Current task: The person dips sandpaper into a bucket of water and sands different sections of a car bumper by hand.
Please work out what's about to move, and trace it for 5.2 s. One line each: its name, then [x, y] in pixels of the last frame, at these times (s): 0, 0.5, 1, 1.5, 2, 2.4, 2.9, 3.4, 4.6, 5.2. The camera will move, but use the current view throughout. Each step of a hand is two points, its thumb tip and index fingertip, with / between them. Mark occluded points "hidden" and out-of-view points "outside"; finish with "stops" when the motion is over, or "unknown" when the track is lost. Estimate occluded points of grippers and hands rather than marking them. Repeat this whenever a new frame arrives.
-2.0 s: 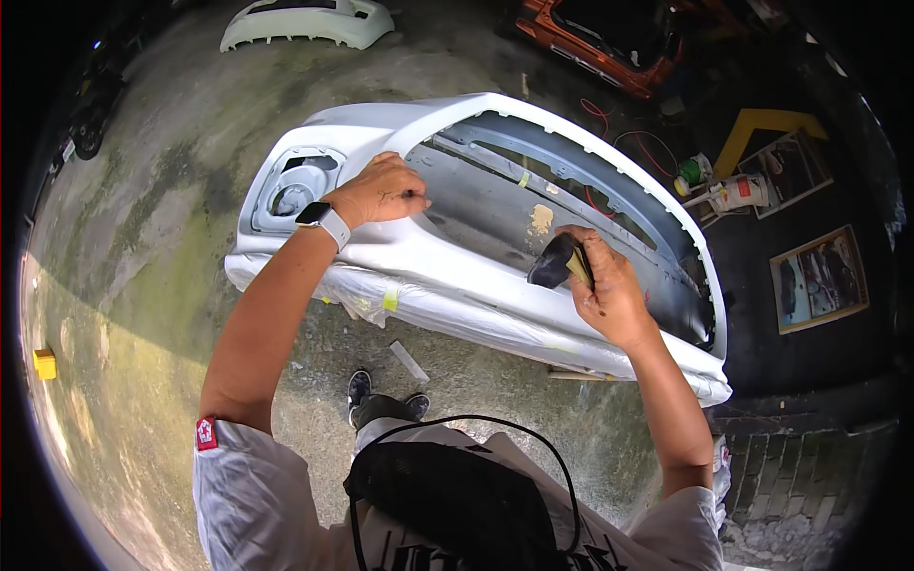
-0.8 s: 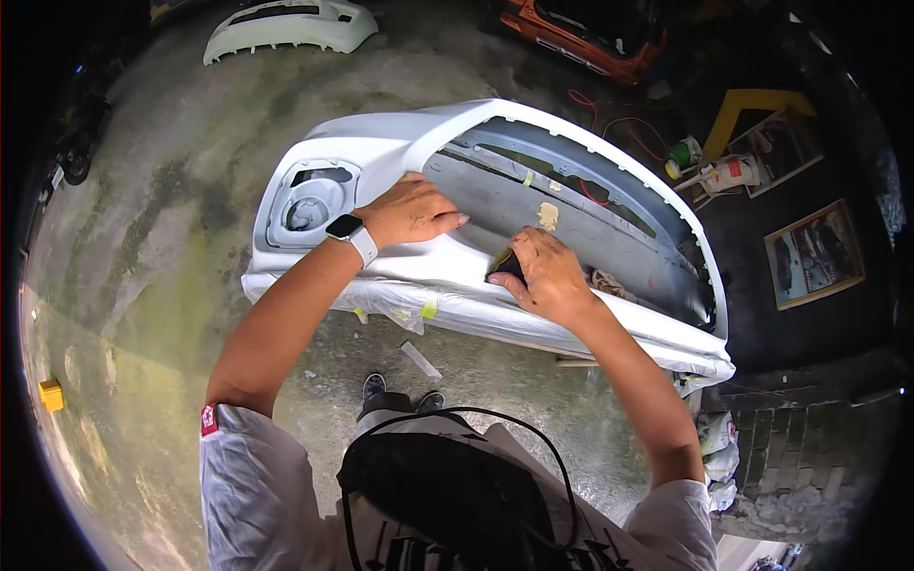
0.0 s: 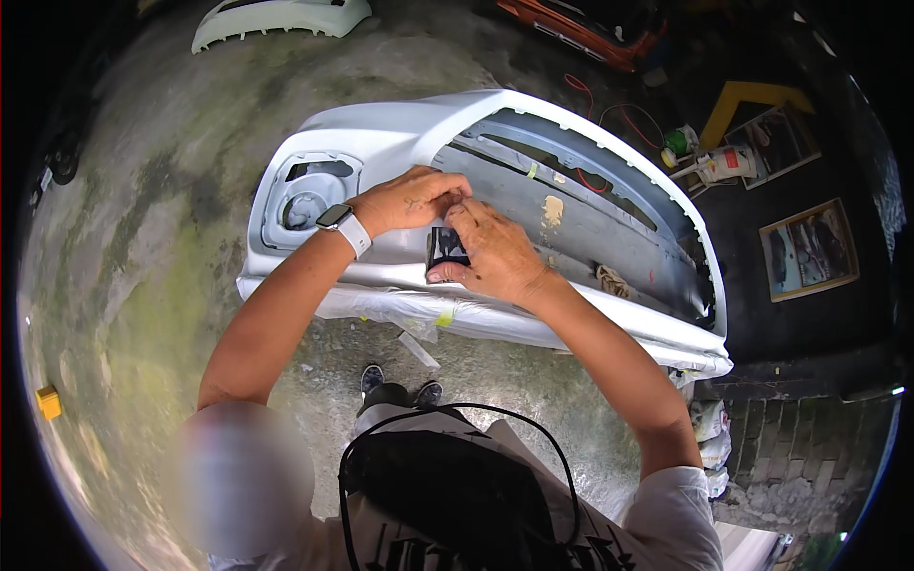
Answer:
black sandpaper wrapped around a sanding pad: [447, 250] [449, 252] [454, 256] [489, 270] [478, 257] [480, 250] [580, 294] [573, 296] [609, 300] [652, 313]
left hand: [453, 204]/[464, 197] [445, 195]/[459, 185] [446, 193]/[457, 181] [446, 193]/[455, 181] [440, 194]/[448, 188] [441, 199]/[446, 194] [434, 202]/[436, 193] [421, 200]/[427, 192] [442, 231]/[429, 226] [441, 230]/[427, 224]
right hand: [429, 280]/[449, 222] [433, 285]/[455, 222] [436, 286]/[459, 229] [476, 297]/[500, 247] [465, 283]/[494, 233] [464, 275]/[495, 232] [556, 313]/[582, 274] [557, 314]/[577, 274] [607, 320]/[613, 276] [639, 325]/[643, 291]

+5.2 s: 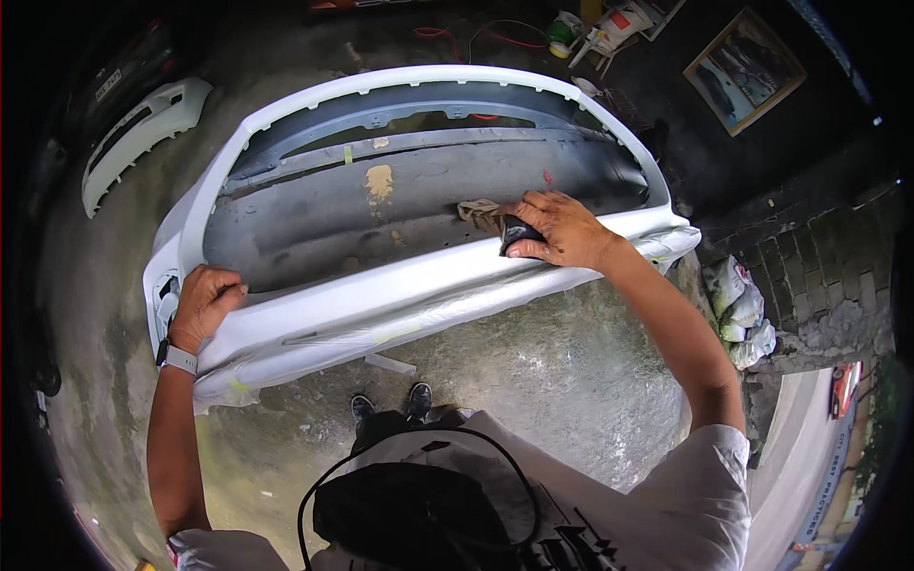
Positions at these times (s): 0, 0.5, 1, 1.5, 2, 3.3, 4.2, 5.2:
black sandpaper wrapped around a sanding pad: [518, 234] [503, 225] [536, 221] [510, 237] [503, 237] [533, 236] [482, 253] [524, 239]
left hand: [240, 294]/[233, 293] [240, 294]/[235, 290] [427, 276]/[403, 249] [416, 235]/[385, 254] [410, 223]/[382, 265] [411, 223]/[386, 263] [412, 226]/[385, 262] [397, 229]/[372, 251]
right hand: [501, 260]/[497, 213] [489, 253]/[498, 199] [522, 224]/[530, 205] [491, 255]/[491, 225] [475, 255]/[482, 226] [503, 245]/[514, 224] [466, 249]/[464, 234] [525, 244]/[516, 221]

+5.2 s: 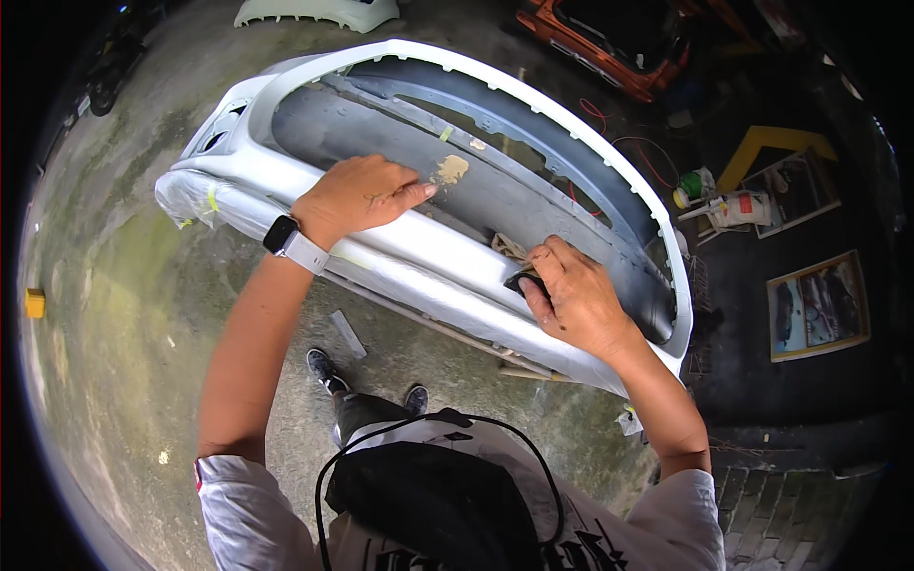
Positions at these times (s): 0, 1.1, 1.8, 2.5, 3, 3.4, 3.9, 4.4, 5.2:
black sandpaper wrapped around a sanding pad: [526, 281] [526, 283] [440, 242] [616, 339] [587, 318] [595, 323] [567, 313] [583, 325] [575, 323]
left hand: [429, 189]/[398, 197] [364, 167]/[352, 167] [347, 173]/[340, 183] [385, 194]/[369, 202] [466, 237]/[441, 229] [542, 324]/[528, 265] [534, 324]/[532, 272] [531, 324]/[535, 269] [542, 311]/[535, 265]
right hand: [523, 287]/[530, 261] [507, 306]/[529, 253] [428, 260]/[440, 194] [598, 349]/[600, 306] [569, 337]/[565, 290] [583, 338]/[587, 284] [553, 325]/[565, 265] [566, 337]/[577, 278] [563, 339]/[570, 280]

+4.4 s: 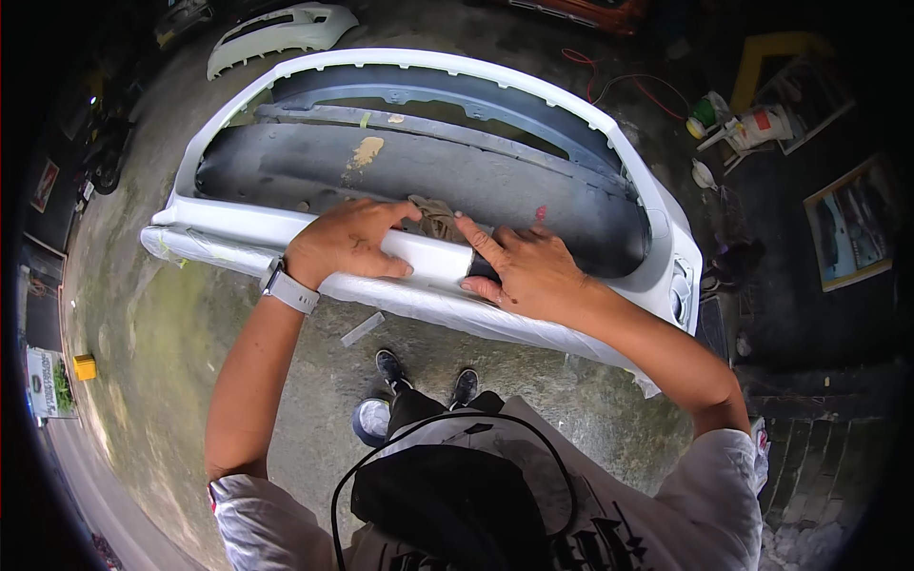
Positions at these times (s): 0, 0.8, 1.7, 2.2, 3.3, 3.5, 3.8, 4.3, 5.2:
black sandpaper wrapped around a sanding pad: [481, 268] [472, 268] [433, 256] [634, 296] [451, 261] [559, 283] [541, 278] [641, 287] [329, 236]
left hand: [403, 278]/[410, 220] [414, 261]/[408, 215] [410, 263]/[400, 232] [410, 263]/[399, 231] [310, 270]/[305, 223] [312, 266]/[305, 223] [317, 262]/[310, 220] [317, 264]/[309, 221] [323, 262]/[319, 214]
right hand: [464, 286]/[456, 215] [460, 289]/[450, 220] [432, 275]/[435, 211] [619, 314]/[621, 264] [422, 285]/[416, 235] [556, 296]/[553, 275] [539, 285]/[536, 274] [641, 292]/[627, 285] [350, 267]/[347, 230]

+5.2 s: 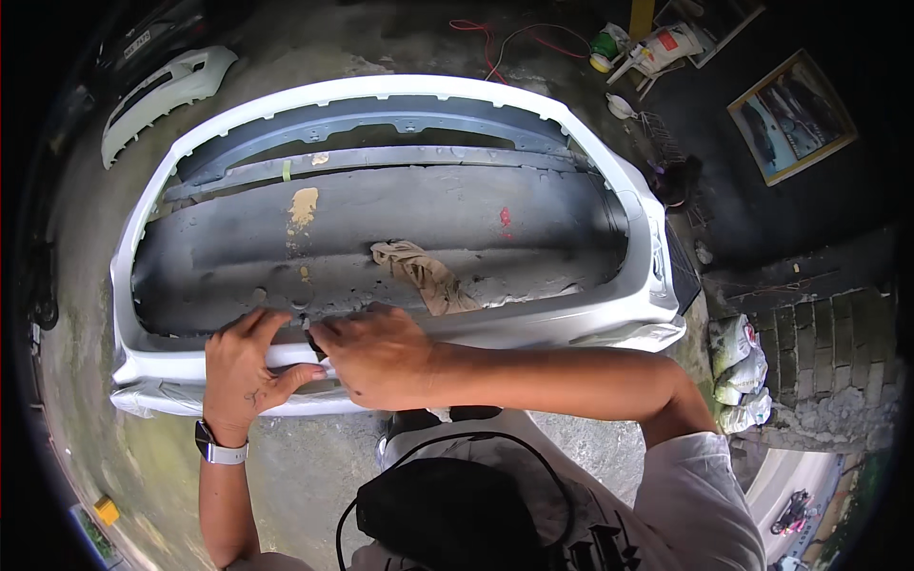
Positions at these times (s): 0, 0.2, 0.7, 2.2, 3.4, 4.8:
black sandpaper wrapped around a sanding pad: [316, 343] [295, 345] [435, 317] [611, 274] [634, 282] [609, 291]
left hand: [328, 378]/[294, 323] [321, 365]/[278, 283] [297, 382]/[245, 282] [384, 361]/[356, 315] [518, 327]/[490, 296] [506, 324]/[486, 294]
right hand: [355, 366]/[331, 327] [330, 365]/[310, 332] [430, 346]/[431, 314] [622, 277]/[606, 262] [622, 301]/[625, 265] [610, 309]/[606, 269]

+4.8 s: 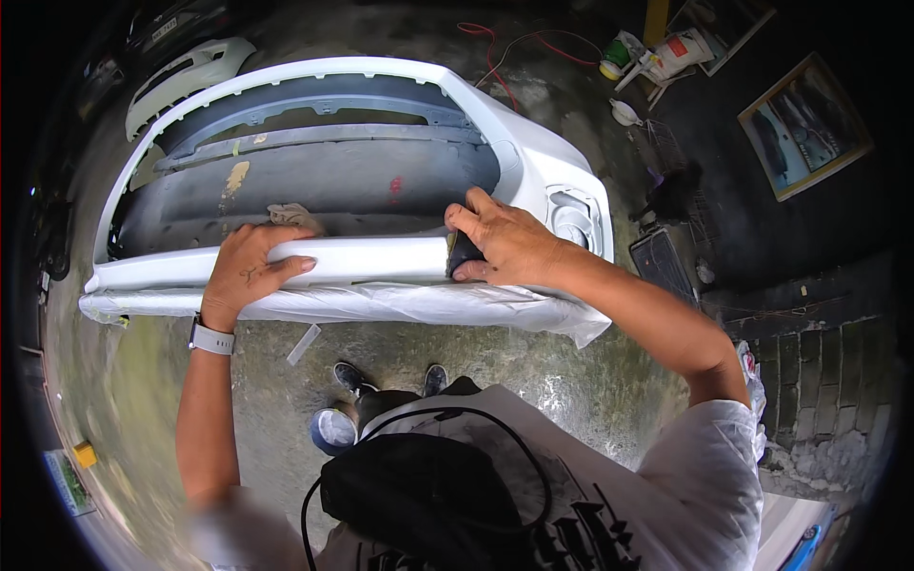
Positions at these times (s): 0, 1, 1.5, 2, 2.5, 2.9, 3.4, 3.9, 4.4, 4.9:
black sandpaper wrapped around a sanding pad: [461, 253] [486, 251] [486, 250] [489, 257] [428, 261] [402, 253] [468, 243] [400, 239] [521, 223] [519, 214]
left hand: [312, 264]/[306, 237] [313, 264]/[305, 236] [313, 265]/[305, 237] [312, 266]/[305, 238] [313, 264]/[306, 237] [316, 263]/[308, 238] [312, 258]/[310, 237] [312, 263]/[307, 236] [410, 265]/[402, 233] [428, 267]/[419, 231]
right hand: [464, 275]/[456, 225] [476, 270]/[466, 227] [479, 270]/[470, 225] [482, 278]/[474, 230] [422, 275]/[422, 240] [391, 269]/[395, 232] [449, 265]/[458, 219] [396, 262]/[385, 204] [502, 249]/[516, 190] [507, 231]/[513, 185]

